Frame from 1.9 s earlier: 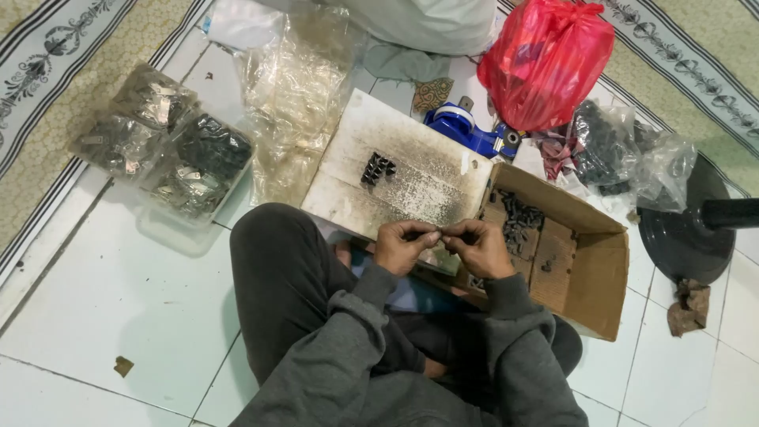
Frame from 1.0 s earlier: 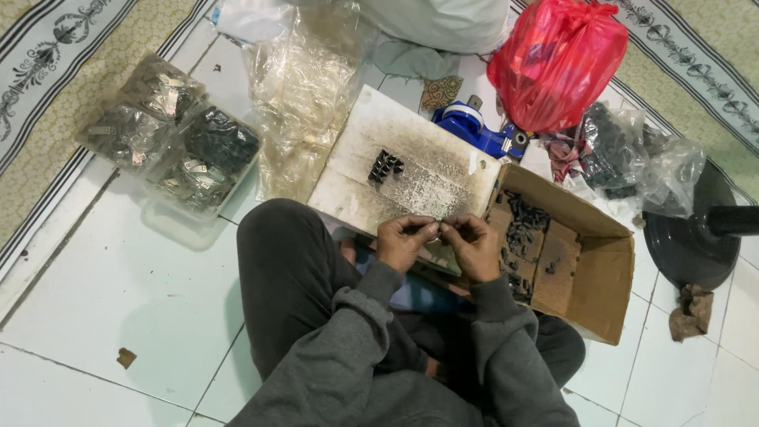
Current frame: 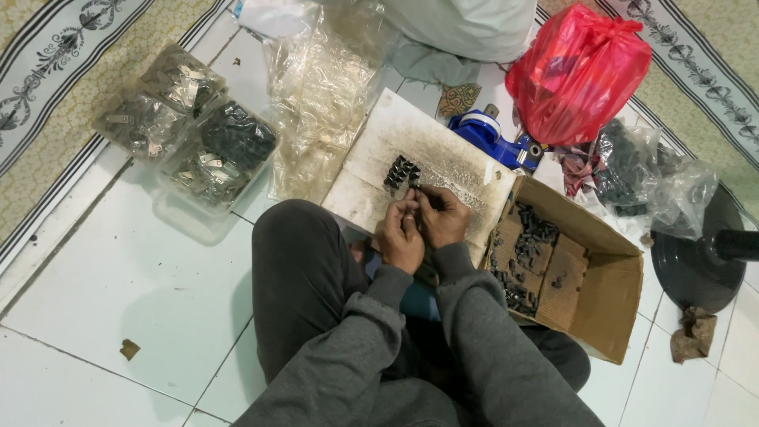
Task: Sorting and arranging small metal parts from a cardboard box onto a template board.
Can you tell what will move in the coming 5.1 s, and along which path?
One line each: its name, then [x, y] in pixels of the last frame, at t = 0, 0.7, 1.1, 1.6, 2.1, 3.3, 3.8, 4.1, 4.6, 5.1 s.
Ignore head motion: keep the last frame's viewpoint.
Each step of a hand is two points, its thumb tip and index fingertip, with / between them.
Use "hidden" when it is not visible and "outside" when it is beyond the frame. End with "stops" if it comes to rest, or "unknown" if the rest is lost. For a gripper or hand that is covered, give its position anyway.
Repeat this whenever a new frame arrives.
small dark metal part: hidden hidden hidden hidden hidden hidden hidden [525, 248] [518, 250] [474, 242]
left hand: [405, 212]/[415, 204] [405, 212]/[413, 205] [407, 216]/[411, 209] [420, 228]/[425, 224] [463, 252]/[472, 249] [489, 237]/[481, 240] [484, 231]/[477, 232] [525, 228]/[523, 226] [494, 246]/[488, 240] [468, 246]/[463, 237]
right hand: [419, 194]/[422, 188] [419, 192]/[420, 183] [418, 194]/[421, 183] [459, 222]/[464, 214] [542, 249]/[546, 243] [499, 248]/[492, 241] [503, 249]/[499, 243] [523, 249]/[524, 243] [524, 257]/[523, 256] [485, 244]/[485, 238]

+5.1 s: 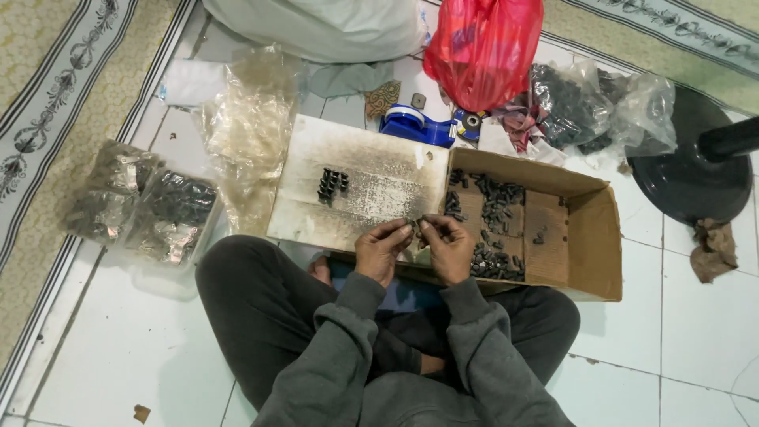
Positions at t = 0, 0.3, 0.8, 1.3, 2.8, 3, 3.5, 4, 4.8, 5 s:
small dark metal part: [416, 223] [414, 223] [411, 229] [410, 222] [350, 201] [350, 200] [351, 200] [346, 193] stops
left hand: [410, 229]/[405, 222] [412, 229]/[404, 221] [411, 232]/[404, 224] [409, 227]/[399, 218] [350, 226]/[347, 210] [349, 230]/[347, 216] [352, 232]/[346, 214] [359, 234]/[349, 222] [459, 234]/[466, 232] [467, 228]/[466, 233]
right hand: [426, 222]/[426, 217] [423, 224]/[422, 219] [422, 231]/[414, 225] [420, 224]/[418, 219] [358, 202]/[361, 198] [357, 202]/[359, 197] [359, 203]/[361, 194] [376, 210]/[388, 212] [509, 234]/[514, 232] [500, 237]/[498, 234]

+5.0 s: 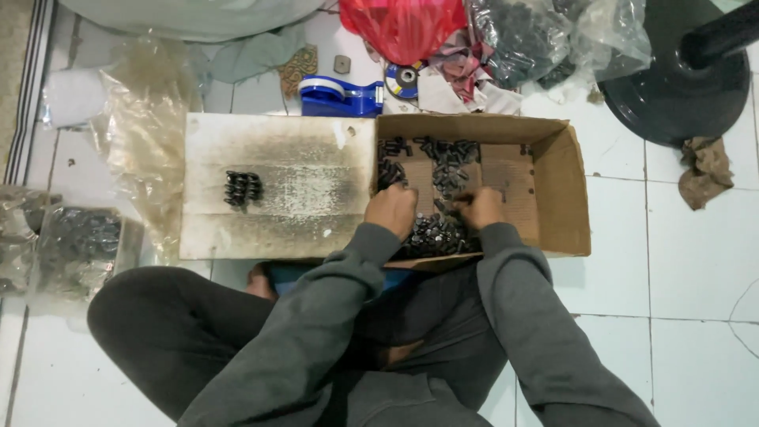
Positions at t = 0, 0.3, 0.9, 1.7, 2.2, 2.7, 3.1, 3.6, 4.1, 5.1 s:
small dark metal part: hidden hidden hidden [418, 160] [420, 161] [421, 164] [380, 188] [333, 207] stops
left hand: [406, 205]/[407, 210] [411, 205]/[409, 213] [419, 194]/[416, 185] [414, 161]/[417, 157] [416, 163]/[419, 157] [421, 168]/[422, 163] [382, 192]/[377, 185] [331, 214]/[333, 206] stops
right hand: [458, 201]/[457, 198] [452, 204]/[458, 200] [443, 210]/[443, 203] [429, 210]/[427, 204] [430, 198]/[428, 184] [420, 199]/[420, 189] [412, 202]/[409, 198] [426, 210]/[426, 204] [405, 202]/[410, 196] [414, 201]/[420, 194]

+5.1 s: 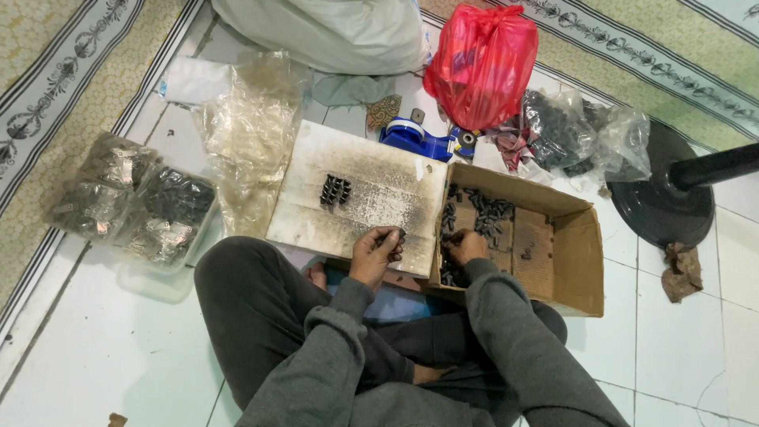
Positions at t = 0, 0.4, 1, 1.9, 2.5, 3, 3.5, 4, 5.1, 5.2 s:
small dark metal part: [401, 232] [401, 234] [425, 231] [414, 232] [411, 228] [407, 230] [366, 218] [350, 209] hidden hidden
left hand: [397, 234]/[399, 232] [396, 235]/[399, 233] [420, 234]/[421, 230] [410, 231]/[408, 227] [408, 232]/[405, 226] [405, 232]/[404, 227] [356, 222]/[346, 215] [343, 238]/[321, 214] [369, 240]/[363, 219] [393, 245]/[400, 230]
right hand: [449, 244]/[454, 239] [443, 247]/[447, 242] [453, 224]/[454, 220] [422, 234]/[417, 229] [419, 232]/[413, 223] [410, 232]/[407, 225] [366, 221]/[373, 209] [352, 212]/[369, 216] [397, 220]/[410, 229] [435, 221]/[444, 223]

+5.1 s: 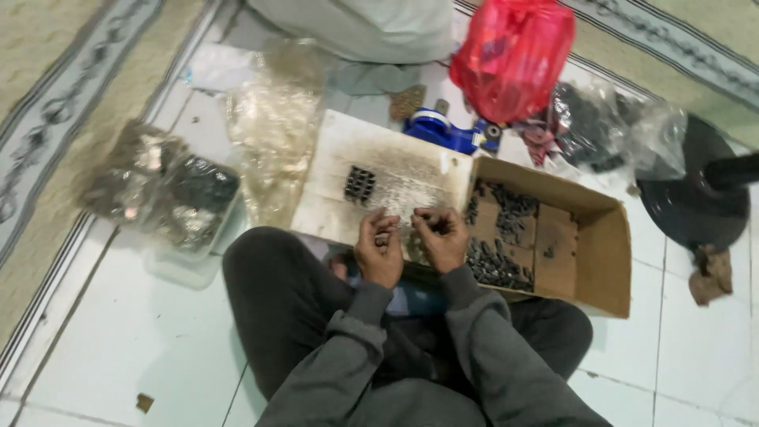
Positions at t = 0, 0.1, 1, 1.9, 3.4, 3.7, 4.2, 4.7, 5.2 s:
small dark metal part: hidden hidden hidden [503, 230] [430, 241] [428, 240] [415, 227] [393, 195] [381, 182]
left hand: [389, 233]/[384, 212] [413, 239]/[421, 224] [468, 221]/[456, 228] [470, 238]/[467, 240] [425, 242]/[425, 236] [424, 240]/[425, 234] [409, 229]/[408, 222] [397, 225]/[386, 204] [399, 226]/[390, 208]
right hand: [418, 214]/[431, 223] [456, 215]/[466, 218] [476, 234]/[472, 227] [505, 231]/[509, 228] [434, 245]/[435, 239] [431, 244]/[429, 239] [416, 233]/[420, 223] [393, 197]/[398, 189] [384, 182]/[386, 176]

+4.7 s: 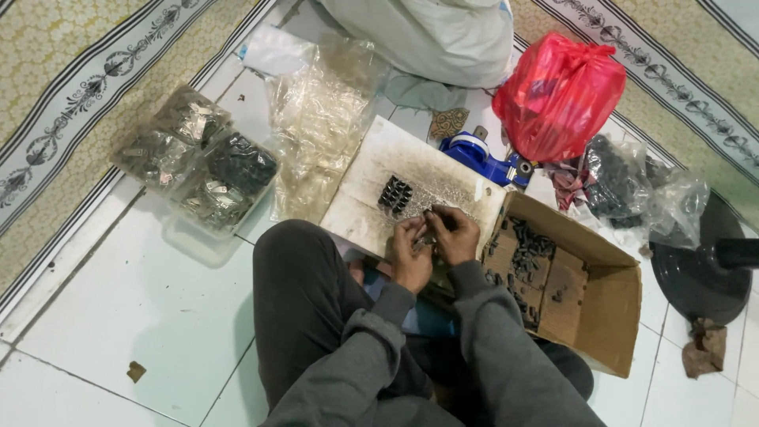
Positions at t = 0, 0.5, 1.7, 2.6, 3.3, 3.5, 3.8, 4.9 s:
small dark metal part: [427, 212] [418, 197] [411, 194] stops
left hand: [426, 244]/[420, 221] [427, 245]/[423, 225] [453, 262]/[461, 253] [492, 267]/[485, 273] [521, 262]/[513, 262] [524, 261]/[522, 256] [517, 259]/[519, 253] [510, 253]/[512, 235]
right hand: [427, 215]/[434, 208] [422, 198]/[425, 192] [537, 233]/[541, 228] [492, 276]/[489, 265] [493, 288]/[497, 280] [503, 290]/[502, 291] [504, 282]/[501, 283] [489, 274]/[486, 264]

